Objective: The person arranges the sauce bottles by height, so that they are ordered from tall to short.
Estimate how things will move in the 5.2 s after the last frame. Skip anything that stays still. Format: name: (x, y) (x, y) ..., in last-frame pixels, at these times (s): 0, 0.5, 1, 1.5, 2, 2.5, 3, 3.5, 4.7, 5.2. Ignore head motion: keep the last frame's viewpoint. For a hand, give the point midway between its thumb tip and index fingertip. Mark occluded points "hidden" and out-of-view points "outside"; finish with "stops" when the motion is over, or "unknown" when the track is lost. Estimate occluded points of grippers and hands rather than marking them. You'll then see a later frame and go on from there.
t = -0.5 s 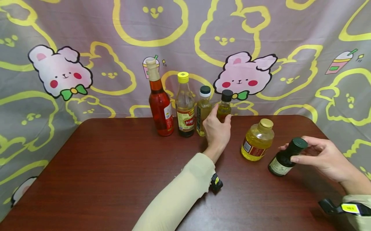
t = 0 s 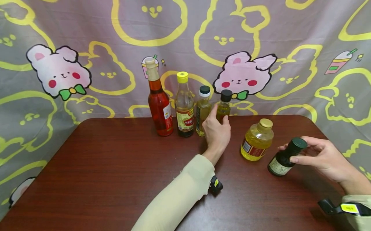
left hand: (221, 109) (223, 111) (249, 121) (263, 131) (261, 133) (260, 134) (260, 134) (259, 135) (260, 137) (260, 138)

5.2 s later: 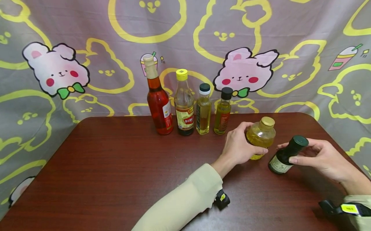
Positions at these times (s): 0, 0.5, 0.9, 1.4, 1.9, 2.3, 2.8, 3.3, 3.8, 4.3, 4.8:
wide yellow oil bottle with gold cap: (260, 138) (254, 128) (251, 122) (249, 118) stops
small dark bottle with green cap: (288, 155) (287, 155) (287, 155) (287, 155) (287, 156) (287, 156) (288, 156) (287, 154) (285, 145) (275, 120) (269, 119)
left hand: (261, 137) (257, 126) (253, 120) (250, 115) (247, 114) stops
right hand: (288, 152) (287, 152) (286, 152) (286, 152) (286, 152) (286, 152) (286, 152) (286, 149) (285, 139) (278, 115) (270, 112)

